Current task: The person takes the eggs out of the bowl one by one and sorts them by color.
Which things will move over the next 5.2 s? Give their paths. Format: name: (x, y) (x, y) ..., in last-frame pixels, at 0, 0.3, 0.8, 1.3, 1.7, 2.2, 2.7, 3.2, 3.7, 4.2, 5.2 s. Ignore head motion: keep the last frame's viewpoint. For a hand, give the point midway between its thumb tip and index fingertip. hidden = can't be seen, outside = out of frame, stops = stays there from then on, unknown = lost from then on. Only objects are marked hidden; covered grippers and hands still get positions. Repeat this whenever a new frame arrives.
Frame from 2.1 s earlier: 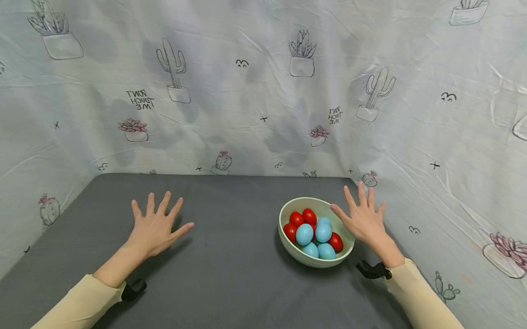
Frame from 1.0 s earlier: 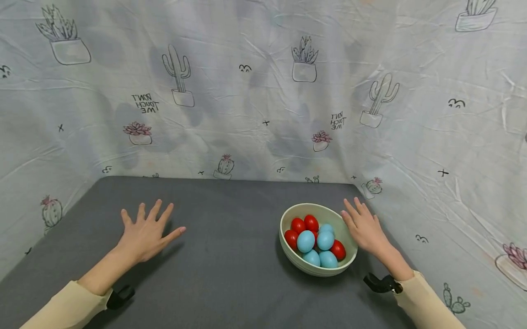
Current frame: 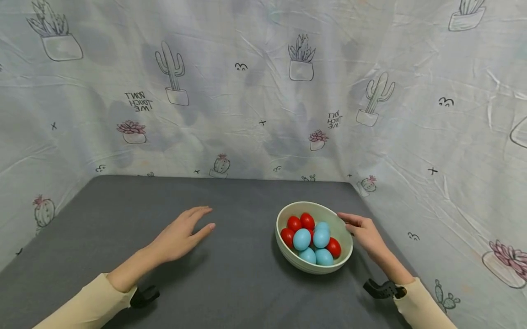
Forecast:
light blue egg: (301, 239) (301, 239) (301, 239) (301, 239) (303, 241) (301, 250) (307, 258) (311, 256) (313, 245) (294, 211) (247, 232)
left hand: (210, 219) (242, 216) (283, 220) (301, 233) (303, 238) (302, 250) (309, 260) (311, 257) (314, 245) (293, 211) (249, 232)

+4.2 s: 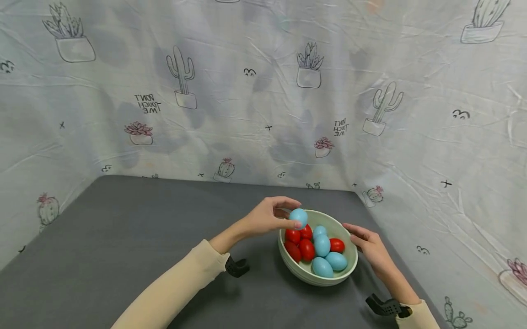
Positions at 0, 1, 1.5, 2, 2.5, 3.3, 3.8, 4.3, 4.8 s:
light blue egg: (298, 218) (251, 238) stops
left hand: (298, 218) (252, 238) (250, 239) (251, 239) (262, 222) (317, 237) (319, 240) (320, 244) (328, 254)

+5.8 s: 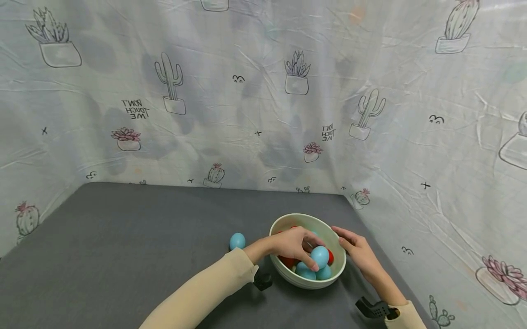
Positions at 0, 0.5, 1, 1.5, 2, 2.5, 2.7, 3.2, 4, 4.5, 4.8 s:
light blue egg: (319, 257) (321, 249) (312, 236) (298, 232) (267, 237) (237, 236) (225, 234) (217, 241) stops
left hand: (321, 259) (320, 250) (313, 238) (298, 234) (266, 240) (236, 238) (224, 237) (215, 242) stops

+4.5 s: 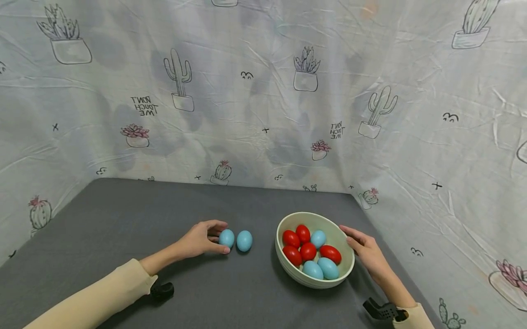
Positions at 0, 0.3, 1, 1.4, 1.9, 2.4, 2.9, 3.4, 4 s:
light blue egg: (313, 271) (313, 271) (313, 271) (313, 271) (313, 271) (313, 271) (321, 275) stops
left hand: (223, 239) (222, 238) (274, 226) (309, 236) (317, 250) (321, 266) (324, 273) stops

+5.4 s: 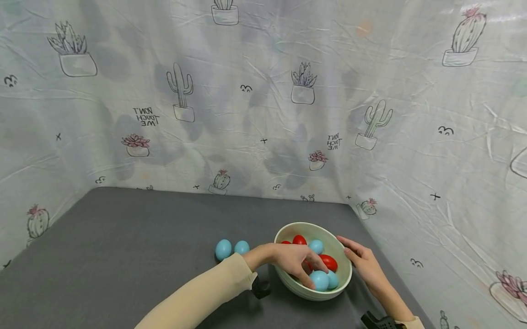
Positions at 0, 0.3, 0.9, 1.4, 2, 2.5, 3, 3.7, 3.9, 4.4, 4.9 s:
light blue egg: (319, 281) (320, 277) (283, 224) (223, 227) (206, 246) stops
left hand: (319, 282) (321, 278) (283, 225) (221, 226) (202, 244) (202, 247) stops

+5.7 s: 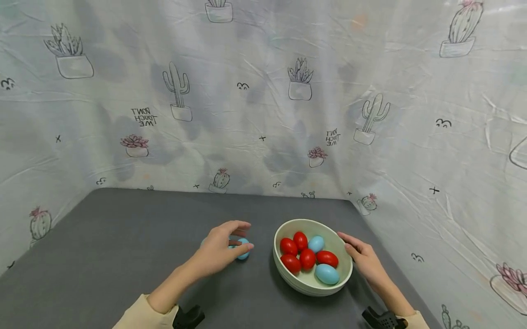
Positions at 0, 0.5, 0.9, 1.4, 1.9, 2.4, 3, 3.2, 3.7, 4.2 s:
light blue egg: (327, 274) (327, 274) (327, 274) (327, 274) (327, 274) (327, 276) (324, 275) (326, 275) (325, 275) (324, 263)
left hand: (249, 238) (294, 254) (317, 262) (326, 266) (328, 267) (328, 273) (329, 280) (328, 279) (327, 279) (324, 261)

